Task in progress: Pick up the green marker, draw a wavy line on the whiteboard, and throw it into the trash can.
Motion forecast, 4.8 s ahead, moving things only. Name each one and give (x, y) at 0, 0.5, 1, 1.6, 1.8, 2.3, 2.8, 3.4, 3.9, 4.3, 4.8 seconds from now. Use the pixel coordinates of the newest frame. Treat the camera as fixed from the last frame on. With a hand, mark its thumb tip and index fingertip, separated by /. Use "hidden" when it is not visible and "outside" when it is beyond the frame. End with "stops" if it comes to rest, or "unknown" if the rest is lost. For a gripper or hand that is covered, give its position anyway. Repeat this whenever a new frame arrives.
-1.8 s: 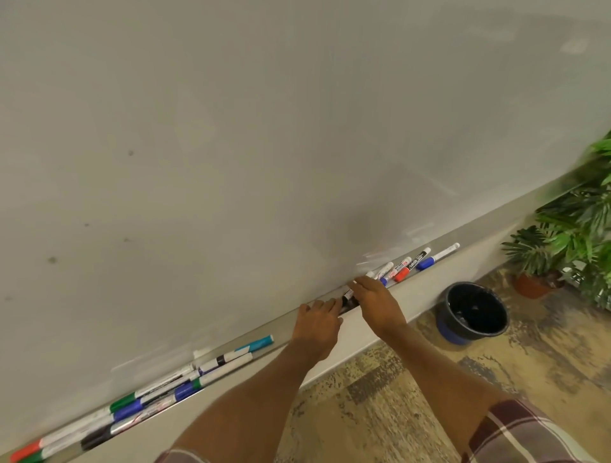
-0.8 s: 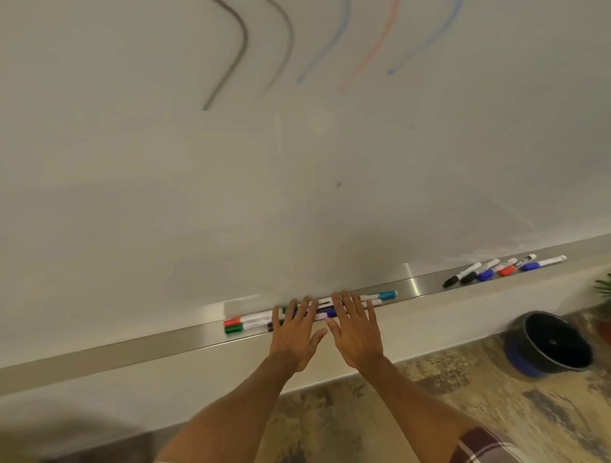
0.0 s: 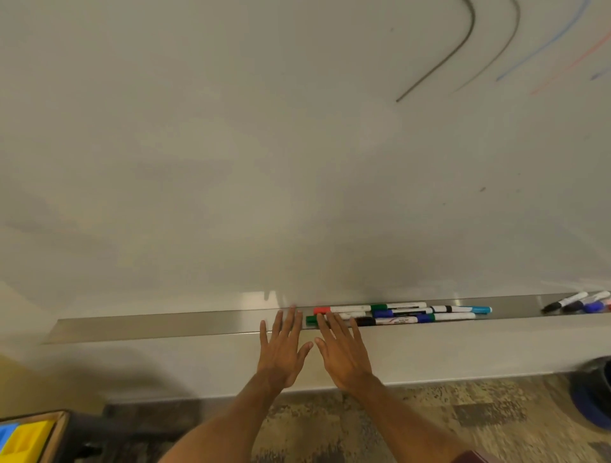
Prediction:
green marker: (336, 318) (325, 322) (312, 322) (332, 320) (343, 317) (361, 211) outside outside (431, 36) (408, 119) (380, 169)
left hand: (312, 340)/(298, 308) (289, 335)/(288, 313) (277, 327)/(283, 316) (294, 315)/(304, 308) (297, 319)/(303, 312) (325, 208)/(324, 178) outside outside outside outside (314, 151)/(324, 109)
right hand: (319, 336)/(325, 335) (312, 327)/(308, 310) (294, 326)/(287, 314) (305, 321)/(306, 310) (314, 316)/(323, 305) (361, 214)/(357, 192) outside outside outside (416, 76)/(418, 70) (369, 150)/(374, 132)

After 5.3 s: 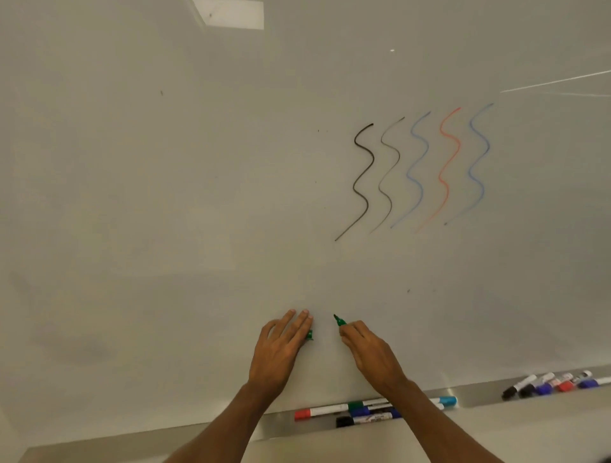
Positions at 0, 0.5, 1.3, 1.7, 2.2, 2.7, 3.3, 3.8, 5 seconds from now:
green marker: (348, 331) (388, 385) outside outside outside outside outside outside hidden
left hand: (299, 343)/(307, 317) (354, 416)/(362, 374) outside outside outside outside outside outside outside
right hand: (342, 338)/(336, 331) (378, 391)/(373, 374) outside outside outside outside outside outside outside

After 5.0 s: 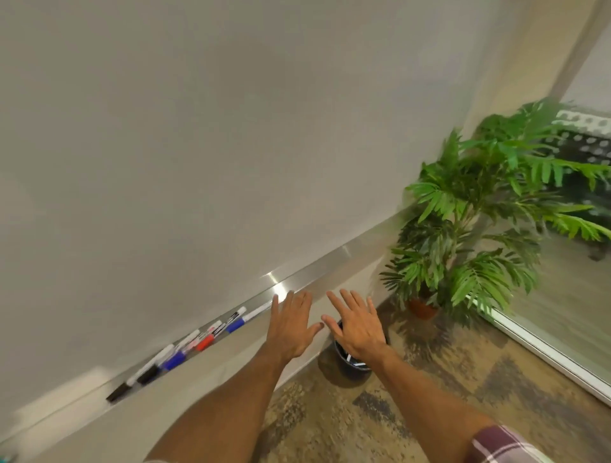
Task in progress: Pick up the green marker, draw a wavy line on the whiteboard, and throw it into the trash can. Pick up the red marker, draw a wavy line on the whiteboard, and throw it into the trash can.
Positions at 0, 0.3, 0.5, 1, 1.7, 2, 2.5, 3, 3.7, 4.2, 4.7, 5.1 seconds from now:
left hand: (324, 321)/(310, 289) (286, 337)/(265, 308) (243, 369)/(216, 339) outside unknown
right hand: (325, 314)/(330, 290) (289, 335)/(290, 305) (248, 366)/(248, 331) outside unknown

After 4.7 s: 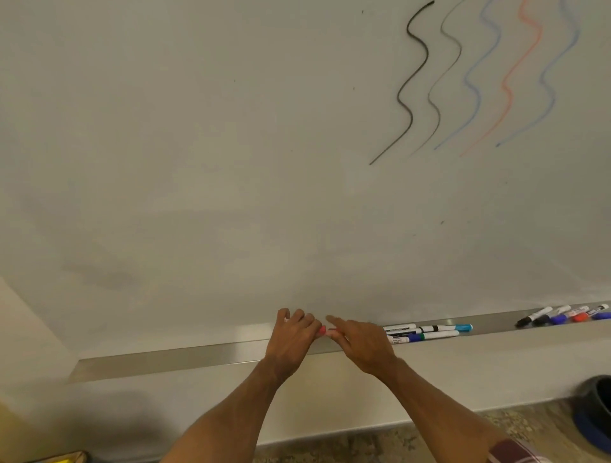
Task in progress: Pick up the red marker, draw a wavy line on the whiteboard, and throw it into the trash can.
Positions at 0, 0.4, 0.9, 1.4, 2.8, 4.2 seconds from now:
red marker: (346, 333) (361, 270) (391, 105) (403, 60) (365, 189) (421, 310)
left hand: (316, 337)/(316, 334) (328, 267)/(329, 245) (328, 76)/(328, 31) (315, 43)/outside (318, 110)/(316, 72) (396, 315)/(404, 292)
right hand: (328, 330)/(328, 315) (361, 271)/(354, 260) (386, 98)/(383, 88) (393, 22)/(394, 13) (362, 172)/(369, 177) (424, 310)/(413, 299)

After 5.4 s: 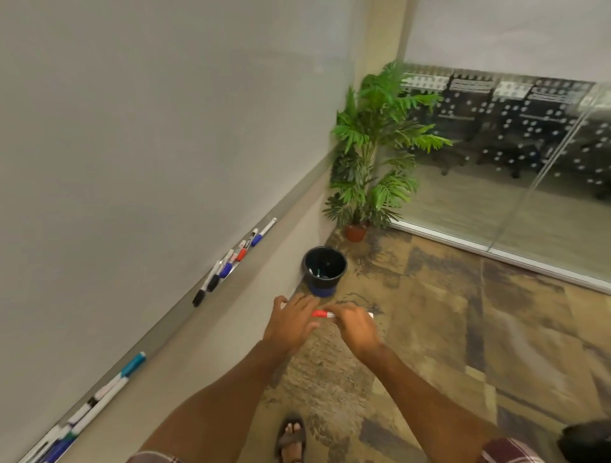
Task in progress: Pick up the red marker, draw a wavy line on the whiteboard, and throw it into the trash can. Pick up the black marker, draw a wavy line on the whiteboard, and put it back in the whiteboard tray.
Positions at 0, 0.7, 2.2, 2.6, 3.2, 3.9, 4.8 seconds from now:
red marker: (342, 314) (347, 249) (328, 254) (328, 254) hidden hidden hidden
left hand: (322, 320)/(321, 299) (334, 242)/(329, 219) (326, 239)/(317, 230) (328, 225)/(319, 217) (322, 212)/(310, 198) (287, 230)/(255, 227) (143, 449)/outside
right hand: (333, 319)/(319, 309) (338, 246)/(333, 234) (339, 232)/(331, 229) (336, 225)/(330, 223) (321, 201)/(319, 196) (290, 224)/(275, 214) (149, 423)/(100, 402)

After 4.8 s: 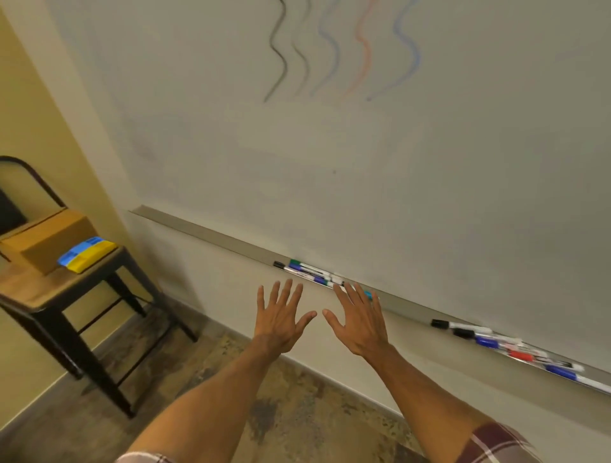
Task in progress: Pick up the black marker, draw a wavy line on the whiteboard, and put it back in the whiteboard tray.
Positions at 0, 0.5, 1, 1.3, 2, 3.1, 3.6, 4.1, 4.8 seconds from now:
black marker: (294, 272) (294, 272) (294, 272) (294, 272) (279, 268) (255, 246) (257, 230) (257, 128) (245, 23)
left hand: (315, 312)/(302, 279) (257, 284)/(247, 260) (261, 267)/(258, 249) (261, 262)/(264, 248) (256, 261)/(262, 250) (232, 248)/(234, 243) (231, 219)/(235, 218) (222, 111)/(227, 93) (207, 13)/outside
right hand: (327, 310)/(337, 281) (262, 276)/(279, 260) (261, 269)/(278, 259) (265, 270)/(279, 262) (273, 266)/(271, 255) (233, 232)/(241, 234) (238, 221)/(250, 217) (247, 128)/(245, 107) (215, 2)/outside

